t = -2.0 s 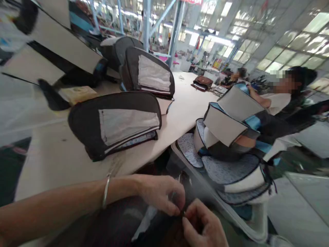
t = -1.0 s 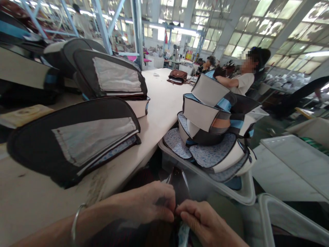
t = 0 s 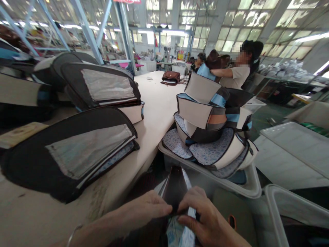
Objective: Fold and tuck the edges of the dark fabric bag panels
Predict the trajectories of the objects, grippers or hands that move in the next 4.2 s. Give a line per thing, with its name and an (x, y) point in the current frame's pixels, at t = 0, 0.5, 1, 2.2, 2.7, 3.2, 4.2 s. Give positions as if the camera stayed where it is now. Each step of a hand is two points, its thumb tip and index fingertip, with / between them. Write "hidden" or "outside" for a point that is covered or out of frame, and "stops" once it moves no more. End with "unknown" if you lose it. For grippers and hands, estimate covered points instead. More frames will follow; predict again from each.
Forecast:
dark fabric bag panel with blue patterned lining: (174, 207) (176, 209) (176, 210) (176, 213) (178, 214) (183, 211) (174, 216)
left hand: (175, 208)/(153, 216) (175, 219)/(155, 228) (173, 220)/(155, 228) outside (166, 228)/(168, 234) (166, 219)/(170, 223) (168, 232)/(167, 234)
right hand: (181, 219)/(181, 216) (185, 218)/(179, 226) (187, 222)/(180, 226) (185, 236)/(186, 242) (196, 234)/(194, 245) (188, 229)/(183, 239) (178, 233)/(172, 236)

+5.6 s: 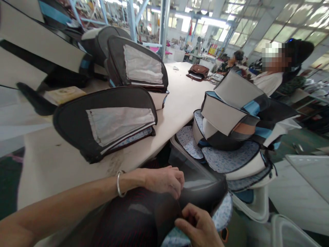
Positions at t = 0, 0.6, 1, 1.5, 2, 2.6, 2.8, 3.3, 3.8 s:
dark fabric bag panel with blue patterned lining: (164, 213) (161, 212) (169, 215) (180, 218) (186, 222) (195, 220) (198, 220) (196, 217) (194, 213)
left hand: (177, 200)/(176, 200) (178, 194)/(177, 198) (200, 205)/(185, 203) (195, 218)/(182, 218) (189, 230)/(189, 225) (184, 226)/(176, 226) (188, 227)/(179, 228) (191, 227)/(181, 229) (188, 234)/(191, 225)
right hand: (180, 219)/(186, 225) (178, 215)/(189, 226) (202, 226)/(212, 227) (213, 238)/(217, 234) (213, 242)/(219, 243) (215, 221)/(200, 229) (214, 230)/(202, 234) (207, 230)/(204, 235) (206, 230)/(207, 228)

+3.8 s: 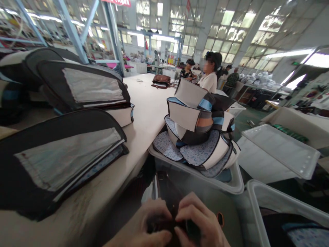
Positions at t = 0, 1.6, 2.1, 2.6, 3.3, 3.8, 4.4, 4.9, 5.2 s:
dark fabric bag panel with blue patterned lining: (170, 216) (161, 225) (160, 225) (161, 224) (162, 222) (162, 222) (169, 224) (167, 222) (177, 216)
left hand: (167, 241)/(169, 229) (171, 232)/(177, 234) (171, 224)/(178, 233) (167, 228)/(176, 232) (164, 231)/(169, 231) (170, 226)/(168, 223) (171, 214)/(161, 226) (167, 221)/(156, 225) (170, 202)/(164, 213)

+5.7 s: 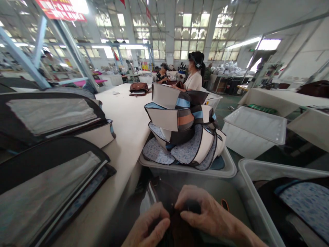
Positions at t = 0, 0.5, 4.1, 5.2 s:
dark fabric bag panel with blue patterned lining: (172, 221) (165, 222) (159, 212) (179, 217)
left hand: (168, 218)/(164, 227) (169, 226)/(167, 229) (145, 218)/(150, 217) (173, 205)/(170, 206)
right hand: (184, 216)/(178, 210) (181, 224)/(172, 223) unknown

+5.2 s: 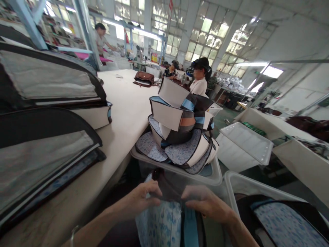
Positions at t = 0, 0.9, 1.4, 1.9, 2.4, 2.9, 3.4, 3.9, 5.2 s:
dark fabric bag panel with blue patterned lining: (169, 216) (147, 227) (152, 219) (149, 227) (147, 226) (146, 229) (146, 228) (142, 229) (146, 229)
left hand: (164, 204)/(160, 203) (165, 240)/(159, 221) (160, 219)/(166, 221) (159, 220)/(160, 223) (157, 228)/(160, 219) (158, 226)/(156, 229) (150, 214)/(152, 217) (151, 211)/(154, 220) (158, 229)/(160, 229)
right hand: (184, 205)/(182, 206) (162, 227)/(165, 223) (169, 219)/(166, 219) (168, 217)/(161, 223) (168, 217)/(164, 222) (165, 219)/(160, 224) (163, 218)/(157, 219) (165, 223)/(157, 224) (167, 222)/(165, 234)

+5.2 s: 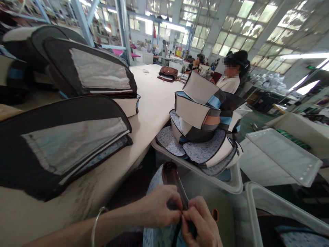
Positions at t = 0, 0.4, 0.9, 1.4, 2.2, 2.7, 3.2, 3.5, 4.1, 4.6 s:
dark fabric bag panel with blue patterned lining: (169, 214) (175, 213) (161, 212) (159, 212) (152, 215) (158, 217) (147, 216) (149, 217) (153, 224) (153, 222)
left hand: (179, 218)/(181, 218) (168, 210)/(172, 209) (172, 208)/(167, 199) (165, 200)/(166, 203) (166, 205)/(157, 212) (164, 210)/(163, 210) (169, 185)/(165, 199) (171, 202)/(167, 205) (160, 217)/(163, 214) (163, 216)/(164, 214)
right hand: (189, 215)/(186, 224) (197, 205)/(189, 203) (175, 196)/(173, 198) (175, 194)/(174, 203) (171, 214)/(163, 219) (165, 202)/(170, 217) (177, 211)/(181, 218) (181, 220)/(188, 228) (174, 217)/(176, 214) (180, 221)/(180, 225)

